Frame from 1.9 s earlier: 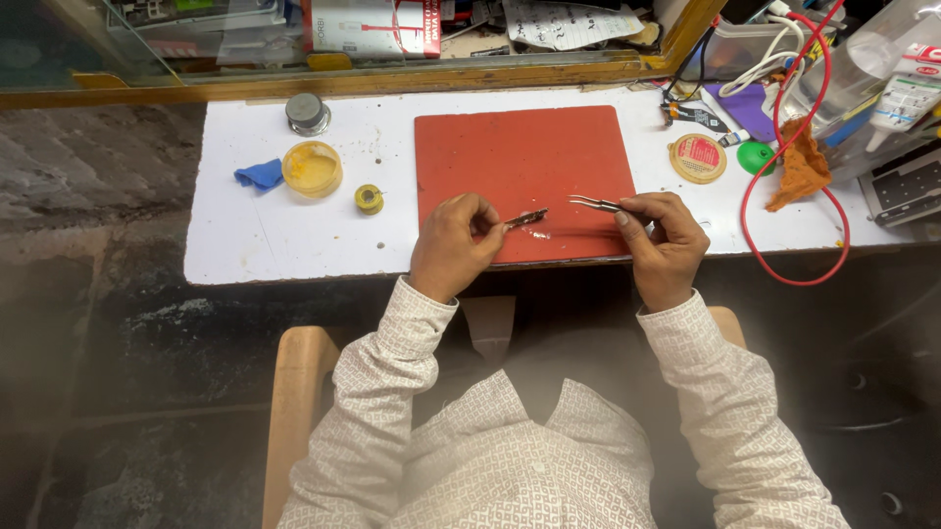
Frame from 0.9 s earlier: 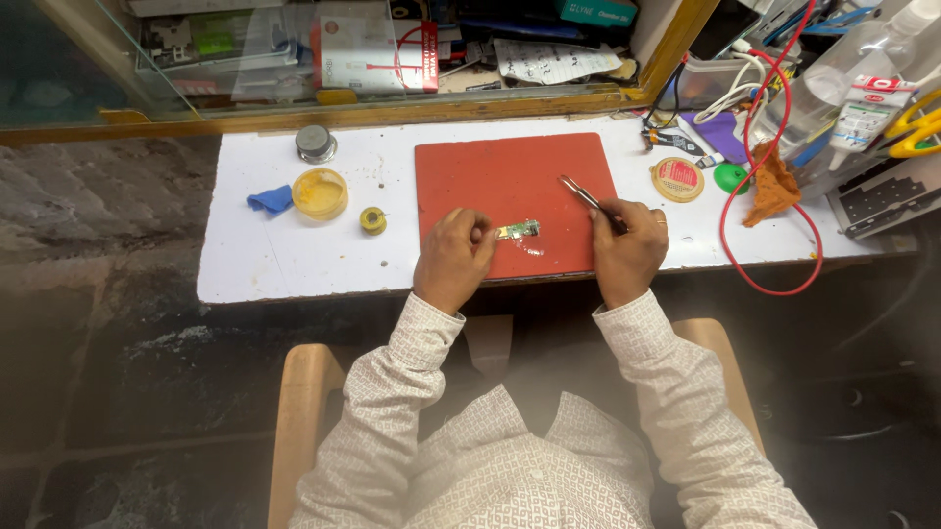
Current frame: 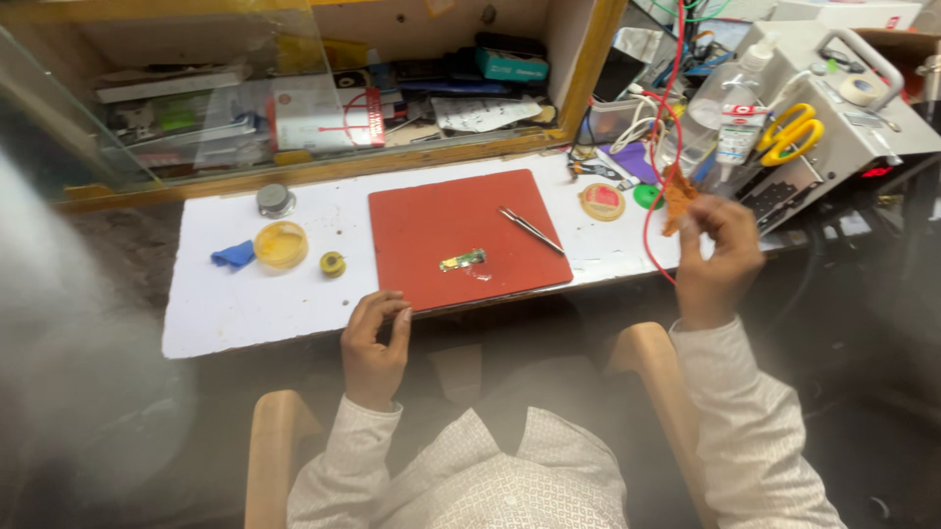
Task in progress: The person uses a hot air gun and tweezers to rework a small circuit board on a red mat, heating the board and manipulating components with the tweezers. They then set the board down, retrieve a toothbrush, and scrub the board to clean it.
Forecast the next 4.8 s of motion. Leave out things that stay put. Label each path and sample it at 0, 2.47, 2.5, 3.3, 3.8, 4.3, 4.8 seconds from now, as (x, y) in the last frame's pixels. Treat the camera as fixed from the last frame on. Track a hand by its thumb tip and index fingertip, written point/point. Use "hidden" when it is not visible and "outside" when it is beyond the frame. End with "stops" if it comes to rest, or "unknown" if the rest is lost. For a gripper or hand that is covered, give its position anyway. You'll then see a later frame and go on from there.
white and purple toothbrush: hidden (648, 367) (622, 398) (503, 303) (518, 314) (514, 296) (496, 293)
left hand: (404, 310)/(402, 305) (423, 311)/(417, 301) (424, 307)/(418, 298) (465, 273)/(461, 257) stops
right hand: (685, 218)/(692, 210) (672, 251)/(662, 267) (642, 295)/(631, 309) (514, 327)/(503, 308) (534, 332)/(518, 313) (526, 320)/(510, 298) (514, 320)/(497, 287)

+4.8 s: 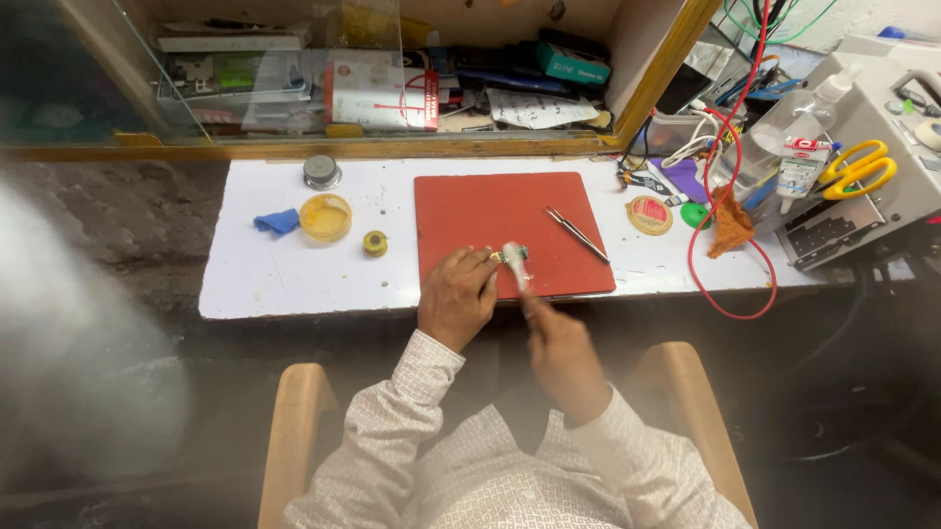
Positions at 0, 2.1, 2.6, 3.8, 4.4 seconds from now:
small green circuit board: (506, 254) (491, 285) (500, 295) (504, 273) (501, 269)
white and purple toothbrush: (526, 292) hidden (577, 353) (529, 311) (516, 320)
left hand: (493, 271)/(496, 255) (470, 303)/(461, 267) (477, 308)/(472, 292) (483, 288)/(478, 284) (466, 288)/(467, 257)
right hand: (541, 322)/(528, 286) (480, 447)/(456, 403) (583, 395)/(585, 358) (544, 352)/(530, 312) (538, 357)/(522, 326)

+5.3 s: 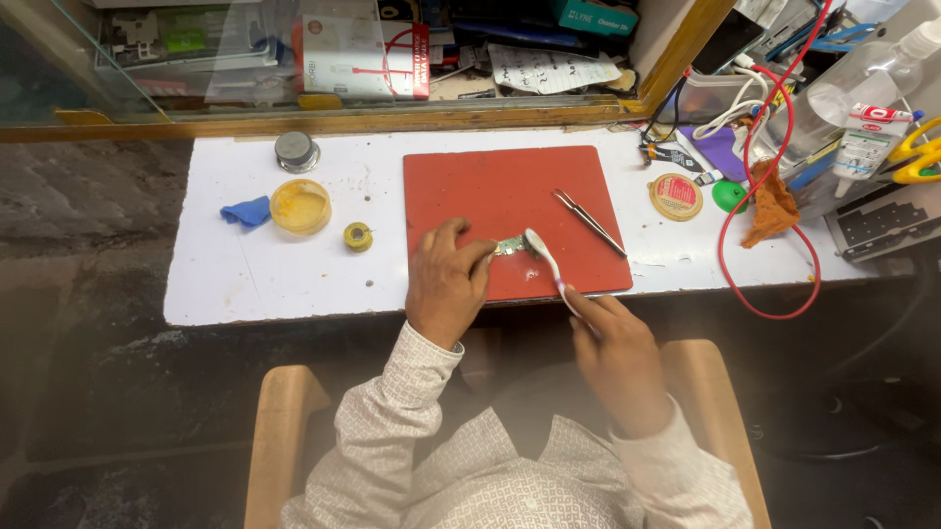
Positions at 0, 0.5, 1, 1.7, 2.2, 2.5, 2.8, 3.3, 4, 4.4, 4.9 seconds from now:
small green circuit board: (509, 245) (509, 241) (509, 247) (509, 248) (510, 251) (507, 258) (504, 277) (510, 282) (511, 284) (498, 251) (500, 251)
white and purple toothbrush: (560, 285) (564, 298) (576, 261) (565, 309) (575, 312) (571, 308) (576, 307) (572, 304) (578, 303) (566, 295) (557, 283)
left hand: (489, 256)/(489, 246) (490, 254)/(487, 243) (489, 252)/(483, 247) (489, 256)/(482, 250) (480, 257)/(477, 258) (488, 292)/(482, 263) (487, 298)/(483, 287) (493, 290)/(489, 273) (496, 290)/(491, 285) (486, 259)/(478, 244) (483, 263)/(483, 252)
right hand: (575, 318)/(567, 284) (582, 334)/(574, 300) (585, 300)/(586, 268) (578, 351)/(569, 319) (595, 352)/(587, 319) (586, 346)/(581, 314) (590, 345)/(585, 313) (586, 343)/(583, 310) (590, 343)/(588, 311) (582, 335)/(577, 303) (563, 326)/(553, 285)

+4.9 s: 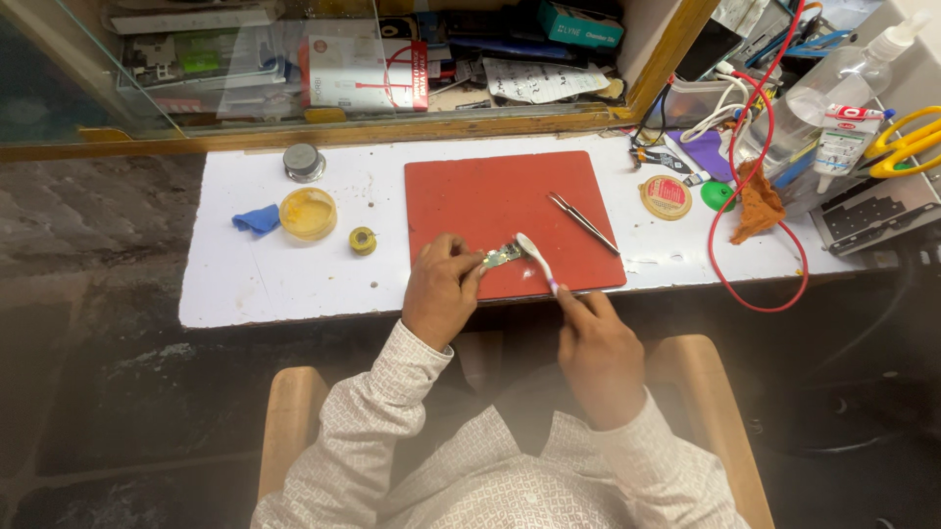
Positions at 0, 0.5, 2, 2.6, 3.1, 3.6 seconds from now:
small green circuit board: (498, 257) (502, 255) (512, 239) (491, 198) (493, 206) (502, 208)
white and purple toothbrush: (554, 287) (513, 290) (574, 246) (543, 159) (550, 163) (635, 168)
left hand: (482, 269)/(483, 259) (480, 268)/(483, 257) (488, 260)/(483, 257) (487, 186)/(489, 181) (485, 193)/(498, 188) (495, 199)/(505, 196)
right hand: (562, 328)/(551, 289) (535, 334)/(525, 296) (573, 280)/(568, 263) (512, 187)/(503, 177) (524, 191)/(519, 176) (587, 208)/(599, 195)

